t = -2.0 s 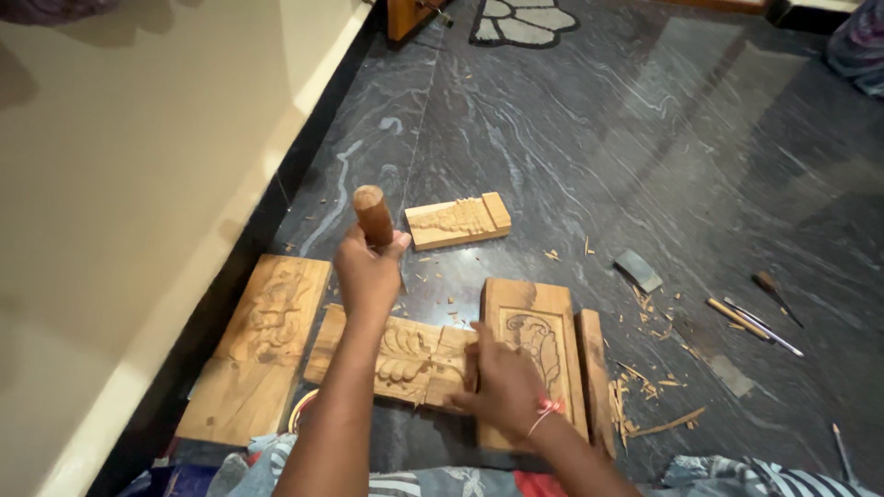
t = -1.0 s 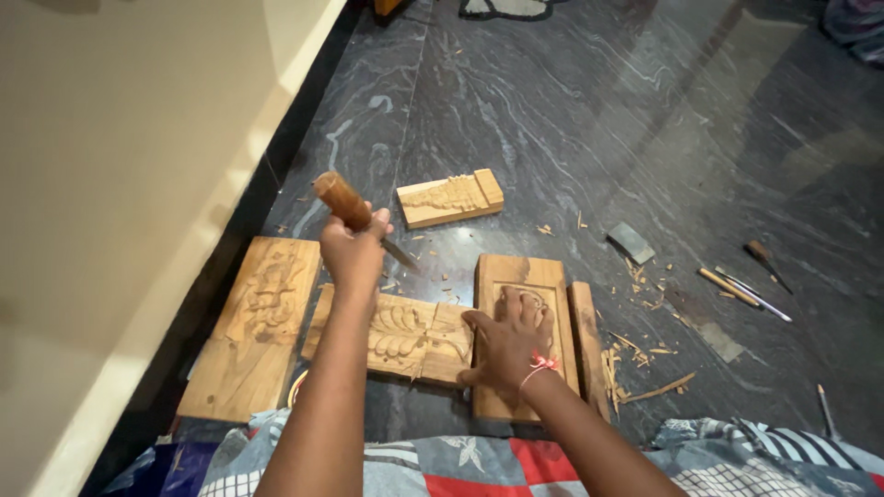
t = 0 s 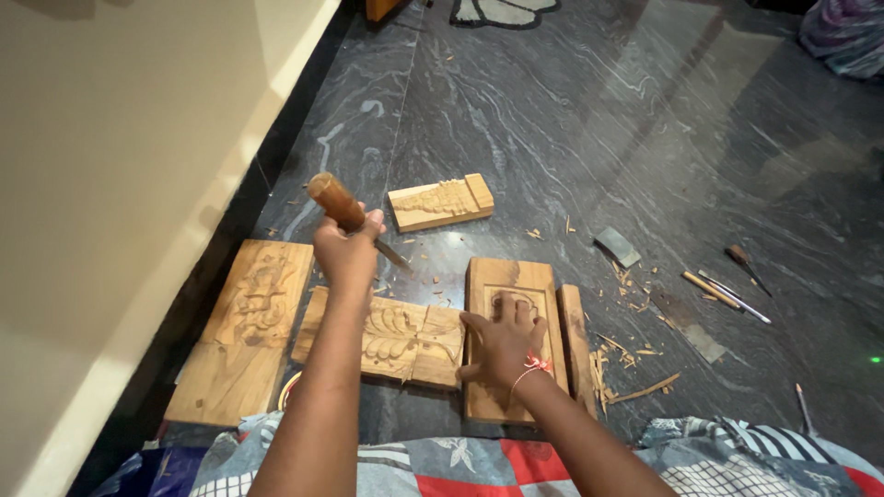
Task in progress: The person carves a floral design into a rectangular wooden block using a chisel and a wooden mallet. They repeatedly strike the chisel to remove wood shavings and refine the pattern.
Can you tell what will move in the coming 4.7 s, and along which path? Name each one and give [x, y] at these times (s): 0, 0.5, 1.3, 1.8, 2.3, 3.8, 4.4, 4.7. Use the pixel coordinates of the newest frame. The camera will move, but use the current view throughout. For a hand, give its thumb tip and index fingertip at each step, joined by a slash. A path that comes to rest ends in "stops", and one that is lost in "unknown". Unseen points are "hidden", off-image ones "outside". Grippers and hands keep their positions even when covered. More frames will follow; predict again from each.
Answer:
wooden-handled chisel: [360, 228] [362, 225] [399, 231] [484, 261] [497, 269] [483, 267] [480, 257] [513, 273]
wooden block mallet: [577, 353] [577, 353] [563, 342] [600, 360] [607, 355] stops
left hand: [378, 213]/[363, 202] [381, 215]/[367, 204] [422, 224]/[408, 212] [510, 264]/[499, 248] [522, 281]/[506, 260] [507, 277]/[494, 262] [494, 258]/[482, 226] [518, 285]/[525, 241]
right hand: [462, 382]/[464, 315] [452, 366]/[456, 304] [509, 358]/[536, 319] [598, 367]/[597, 334] [582, 370]/[601, 333] [588, 373]/[605, 335] stops

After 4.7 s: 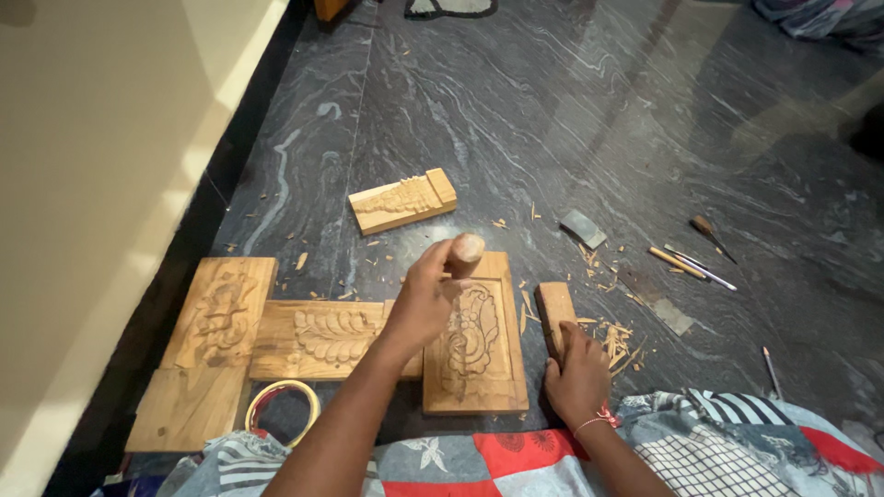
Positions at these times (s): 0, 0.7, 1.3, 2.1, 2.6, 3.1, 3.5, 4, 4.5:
wooden-handled chisel: [457, 272] [436, 261] [432, 259] [456, 268] [463, 269] [470, 275] stops
wooden block mallet: [565, 344] [566, 343] [567, 343] [565, 348] [570, 346] [567, 313] [575, 303] [546, 280] [568, 268]
left hand: [464, 284]/[467, 239] [449, 270]/[440, 238] [447, 267]/[426, 237] [471, 278]/[465, 242] [463, 279]/[471, 242] [468, 288]/[482, 248] [469, 290]/[481, 248] [475, 292]/[485, 256] [476, 292]/[482, 255]
right hand: [550, 361]/[566, 322] [552, 361]/[568, 323] [552, 363]/[569, 323] [550, 360]/[589, 319] [557, 343]/[581, 319] [563, 326]/[566, 288] [566, 302]/[575, 267] [526, 294]/[546, 228] [549, 278]/[589, 217]

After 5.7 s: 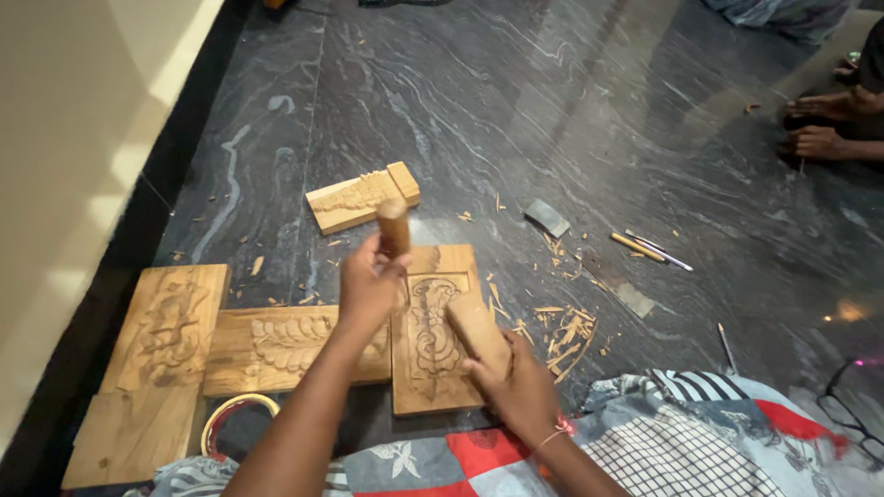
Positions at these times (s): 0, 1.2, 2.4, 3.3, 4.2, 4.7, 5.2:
wooden-handled chisel: [396, 251] [393, 253] [406, 263] [328, 283] [394, 228] [482, 318] [461, 290]
wooden block mallet: [495, 355] [494, 355] [491, 356] [503, 333] [559, 335] [585, 307] [580, 325]
left hand: [406, 263]/[398, 237] [409, 261]/[400, 235] [426, 274]/[414, 245] [318, 264]/[322, 277] [409, 235]/[402, 213] [473, 332]/[491, 301] [461, 302]/[470, 274]
right hand: [466, 364]/[503, 333] [461, 372]/[496, 352] [460, 371]/[492, 356] [515, 301]/[491, 316] [581, 315]/[548, 309] [589, 290]/[577, 296] [565, 330]/[603, 277]

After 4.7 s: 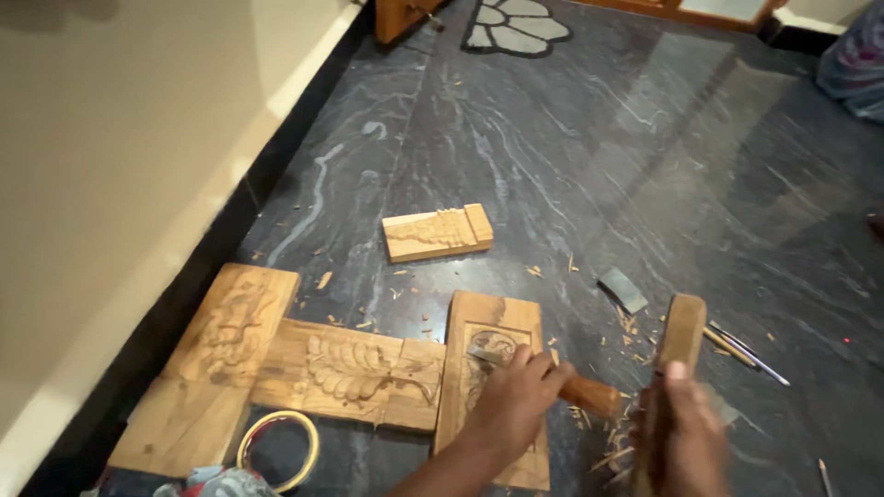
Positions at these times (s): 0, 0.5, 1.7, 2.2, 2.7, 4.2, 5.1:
wooden-handled chisel: [552, 382] [536, 348] [500, 299] [489, 284] [492, 289] [507, 304] [513, 310]
wooden block mallet: [667, 393] [672, 420] [647, 403] [617, 301] [604, 293] [599, 329] [652, 320]
left hand: [540, 396]/[566, 366] [533, 361]/[549, 333] [490, 301]/[503, 277] [492, 296]/[487, 260] [492, 301]/[493, 263] [505, 314]/[513, 281] [512, 321]/[520, 288]
right hand: [676, 376]/[658, 378] [654, 422]/[706, 371] [634, 383]/[658, 343] [586, 325]/[625, 247] [581, 317]/[611, 242] [590, 342]/[619, 278] [625, 328]/[659, 274]

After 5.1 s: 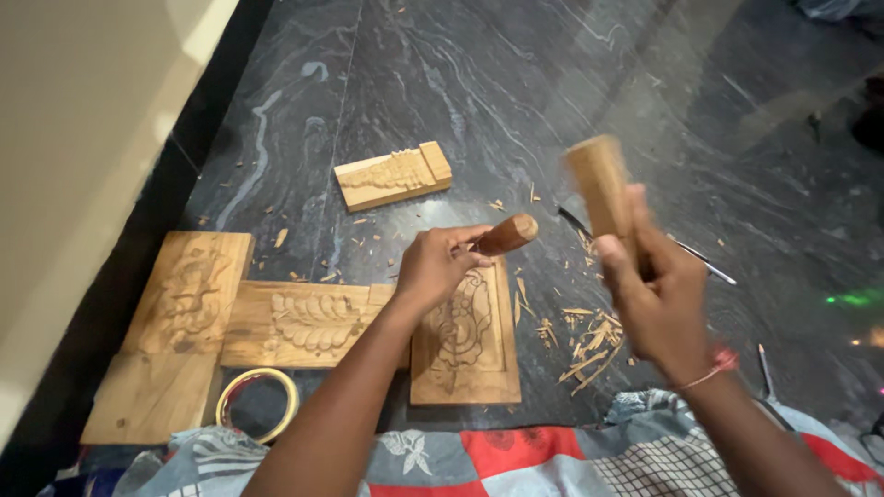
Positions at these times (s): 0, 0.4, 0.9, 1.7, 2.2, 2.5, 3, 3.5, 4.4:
wooden-handled chisel: [485, 247] [453, 223] [446, 223] [430, 217] [423, 215] [426, 216] [426, 214] [436, 220] [443, 229]
wooden block mallet: [616, 237] [608, 309] [560, 363] [558, 361] [551, 364] [544, 366] [543, 362] [558, 305] [540, 227]
left hand: [484, 258]/[490, 225] [462, 234]/[451, 200] [456, 234]/[448, 198] [443, 222]/[425, 203] [437, 219]/[415, 190] [438, 217]/[419, 186] [433, 219]/[419, 180] [447, 227]/[433, 183] [458, 239]/[449, 190]
right hand: [589, 248]/[621, 192] [596, 297]/[612, 262] [547, 357]/[567, 321] [542, 346]/[563, 313] [534, 356]/[555, 322] [530, 360]/[550, 327] [530, 359]/[549, 323] [547, 303]/[574, 256] [518, 238]/[553, 171]

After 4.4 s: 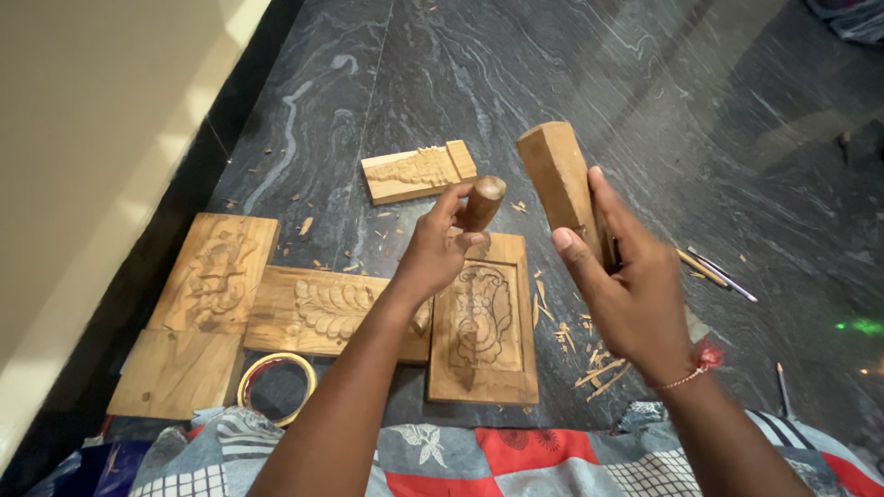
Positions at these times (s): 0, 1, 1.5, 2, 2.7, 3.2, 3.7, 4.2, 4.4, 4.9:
wooden block mallet: [580, 228] [539, 229] [559, 184] [537, 189] [549, 207] [567, 183] [555, 191] [526, 215] [562, 194] [577, 197]
left hand: [485, 236]/[481, 186] [482, 243]/[480, 198] [472, 228]/[461, 177] [478, 228]/[468, 179] [482, 232]/[479, 176] [481, 237]/[474, 186] [484, 243]/[477, 192] [479, 236]/[486, 200] [480, 244]/[487, 196] [474, 246]/[482, 192]
right hand: [559, 237]/[597, 172] [526, 252]/[535, 175] [537, 199]/[565, 115] [512, 215]/[527, 139] [534, 227]/[549, 154] [544, 203]/[579, 121] [525, 219]/[542, 141] [520, 224]/[530, 149] [543, 214]/[563, 136] [562, 215]/[585, 139]

